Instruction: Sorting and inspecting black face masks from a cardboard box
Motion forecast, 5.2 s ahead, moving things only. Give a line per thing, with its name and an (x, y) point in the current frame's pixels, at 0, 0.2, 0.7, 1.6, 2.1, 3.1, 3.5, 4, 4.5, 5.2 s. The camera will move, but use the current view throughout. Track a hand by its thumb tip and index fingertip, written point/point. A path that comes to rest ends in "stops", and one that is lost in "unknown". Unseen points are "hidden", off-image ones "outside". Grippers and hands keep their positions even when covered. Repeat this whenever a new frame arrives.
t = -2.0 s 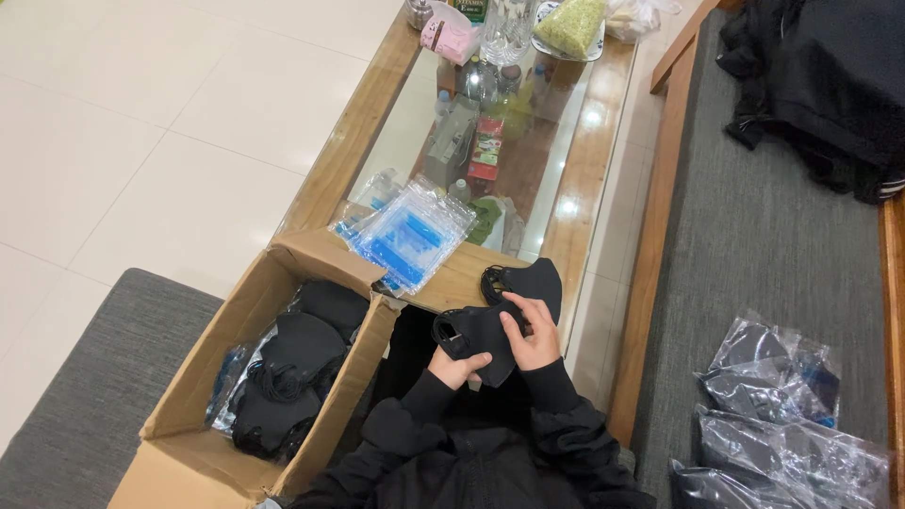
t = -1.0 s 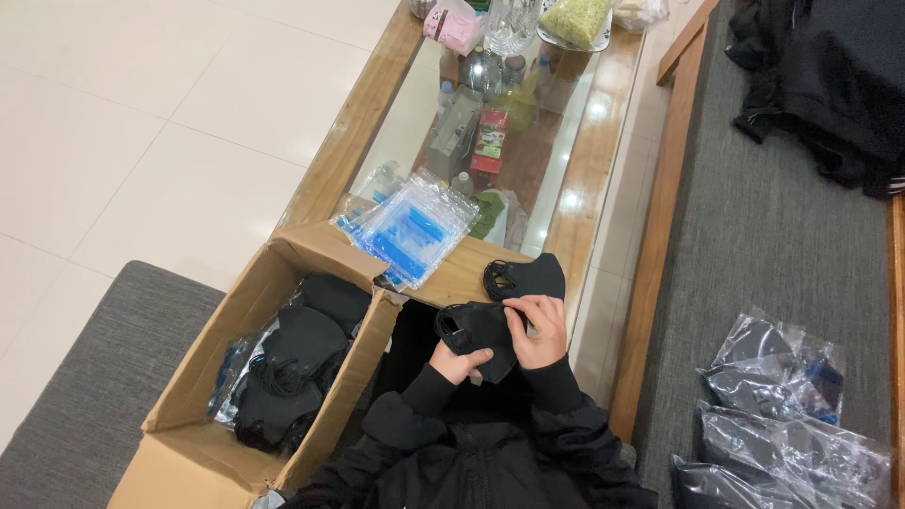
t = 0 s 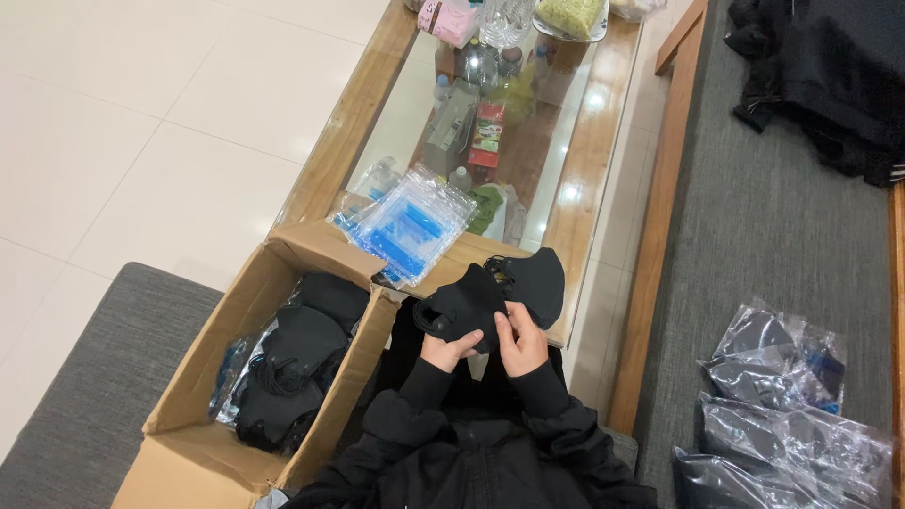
stack of black face masks: (455, 314) (455, 312) (437, 302) (449, 306) (454, 305) (475, 321) (475, 326) (475, 326) (475, 326) (451, 304)
black face mask: (468, 303) (471, 299) (536, 269) (526, 278) stops
left hand: (485, 330)/(465, 313) (482, 329)/(464, 314) (460, 323)/(440, 312) (471, 325)/(447, 311) (474, 324)/(452, 308) (493, 337)/(474, 321) (496, 339)/(481, 321) (497, 340)/(478, 320) (496, 342)/(482, 327) (480, 323)/(464, 310)
right hand: (499, 317)/(494, 309) (493, 316)/(492, 309) (547, 287)/(553, 284) (548, 292)/(566, 278) (535, 290)/(550, 277) (505, 302)/(510, 277) (508, 297)/(510, 281) (510, 298)/(510, 282) (508, 301)/(509, 298) (487, 321)/(485, 314)

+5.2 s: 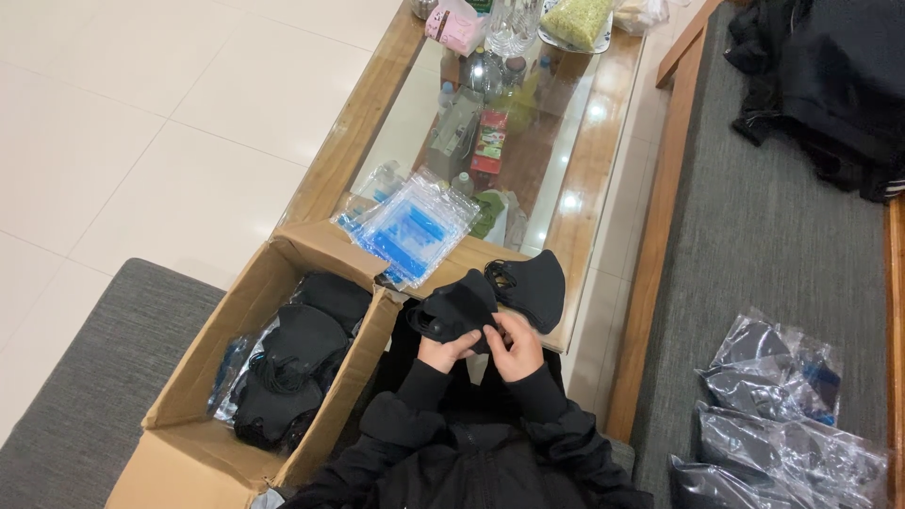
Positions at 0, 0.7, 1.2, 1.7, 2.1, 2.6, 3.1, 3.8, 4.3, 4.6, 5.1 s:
stack of black face masks: (452, 310) (446, 308) (452, 309) (456, 309) (462, 312) (465, 329) (470, 352) (459, 343) (463, 331) (456, 327) (450, 318)
black face mask: (460, 303) (529, 277) (531, 282) (530, 284) (530, 282) (536, 287) (536, 287) (536, 287) (536, 287) (536, 287) hidden
black face mask: hidden hidden hidden hidden hidden hidden hidden hidden (468, 324) (480, 314) (531, 278)
left hand: (480, 329)/(465, 316) (466, 331)/(447, 319) (472, 331)/(453, 316) (477, 331)/(455, 316) (483, 336)/(456, 315) (483, 347)/(471, 325) (483, 366)/(470, 347) (480, 359)/(466, 344) (481, 350)/(467, 330) (478, 342)/(467, 327) (467, 340)/(457, 326)
right hand: (488, 328)/(486, 321) (540, 295)/(544, 288) (554, 298)/(568, 285) (547, 296)/(567, 281) (548, 298)/(569, 284) (492, 335)/(501, 309) (489, 339)/(492, 308) (488, 355)/(492, 343) (499, 341)/(497, 335) (510, 314)/(511, 307) (555, 292)/(559, 287)

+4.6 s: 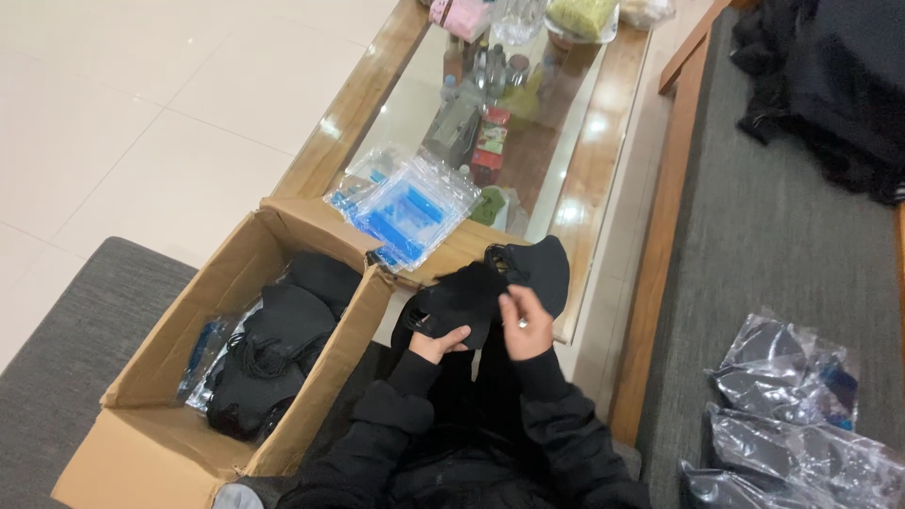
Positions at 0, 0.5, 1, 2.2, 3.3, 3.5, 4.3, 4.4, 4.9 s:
black face mask: (472, 296) (526, 263) (527, 268) (531, 272) (531, 272) (531, 272) (531, 272) (531, 272) hidden
black face mask: hidden hidden hidden hidden hidden hidden (460, 293) (489, 282) (530, 271)
right hand: (504, 295)/(506, 288) (551, 278)/(557, 273) (551, 279)/(560, 264) (477, 302)/(489, 273) (479, 291)/(475, 282) (478, 293)/(474, 291) (492, 303)/(495, 296) (511, 296)/(515, 291) (552, 287)/(566, 278)

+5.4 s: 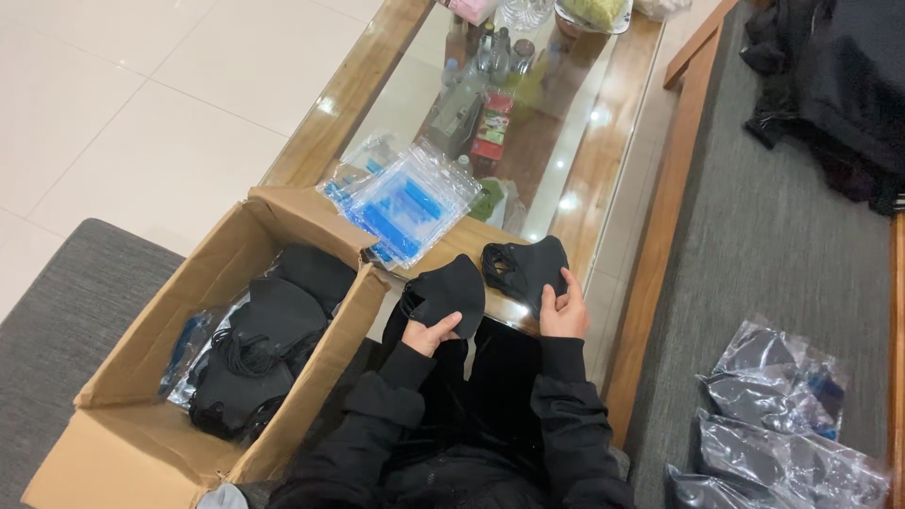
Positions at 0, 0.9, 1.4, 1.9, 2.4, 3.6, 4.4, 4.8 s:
stack of black face masks: (447, 294) (451, 296) (457, 306) (455, 310) (454, 311) (447, 295) stops
black face mask: hidden hidden hidden hidden (460, 309) (532, 264) (538, 271) (534, 275)
left hand: (460, 313)/(455, 300) (465, 320)/(459, 304) (471, 329)/(466, 309) (472, 333)/(467, 312) (471, 331)/(467, 313) (463, 319)/(452, 297) stops
right hand: (549, 288)/(564, 270) (480, 304)/(490, 281) (483, 297)/(498, 266) (487, 296)/(485, 272) (482, 299)/(483, 295) (541, 285)/(545, 282) (557, 287)/(575, 271) (552, 290)/(566, 275)

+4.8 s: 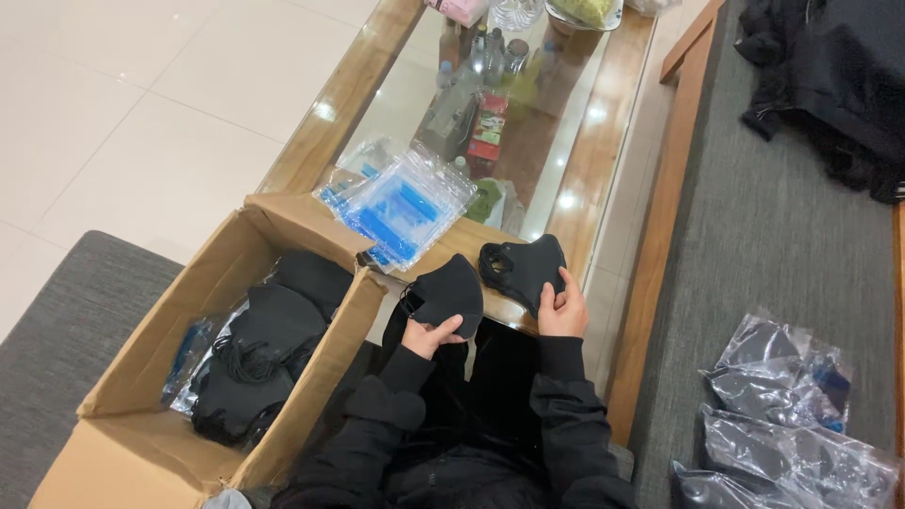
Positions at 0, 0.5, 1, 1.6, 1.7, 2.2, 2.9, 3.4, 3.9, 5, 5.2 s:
stack of black face masks: (447, 293) (449, 296) (453, 298) (454, 299) (453, 299) (454, 303) (449, 311) (439, 294) stops
black face mask: hidden hidden hidden hidden hidden hidden hidden (444, 290) (451, 291) (527, 269) (526, 269)
left hand: (462, 319)/(451, 296) (462, 318)/(455, 299) (463, 318)/(457, 305) (467, 320)/(461, 311) (466, 319)/(460, 312) (467, 319)/(458, 318) (471, 324)/(464, 323) (462, 312)/(457, 306) (467, 322)/(458, 305) (455, 312)/(448, 312) (455, 313)/(446, 316)
right hand: (547, 285)/(561, 269) (548, 285)/(560, 268) (537, 288)/(543, 274) (477, 312)/(490, 280) (478, 312)/(488, 280) (478, 307)/(488, 279) (476, 291)/(475, 283) (467, 313)/(468, 304) (479, 308)/(478, 301) (548, 287)/(566, 270) (548, 289)/(563, 270)

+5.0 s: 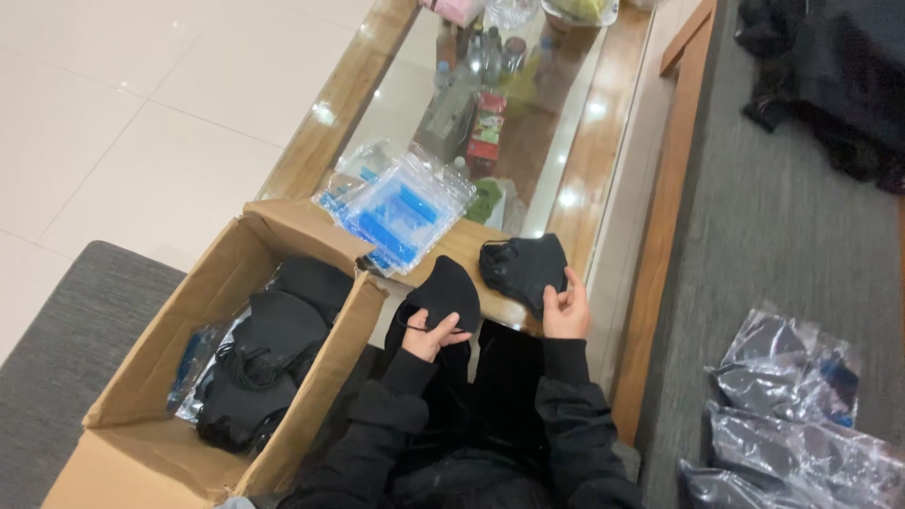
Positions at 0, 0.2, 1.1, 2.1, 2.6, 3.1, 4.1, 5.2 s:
black face mask: hidden hidden hidden (461, 285) (462, 286) (465, 288) (539, 267) (541, 264)
right hand: (551, 287)/(569, 269) (551, 289)/(566, 270) (529, 290)/(535, 274) (468, 318)/(465, 308) (474, 317)/(468, 305) (478, 314)/(476, 305) (561, 288)/(570, 279) (542, 294)/(540, 277)

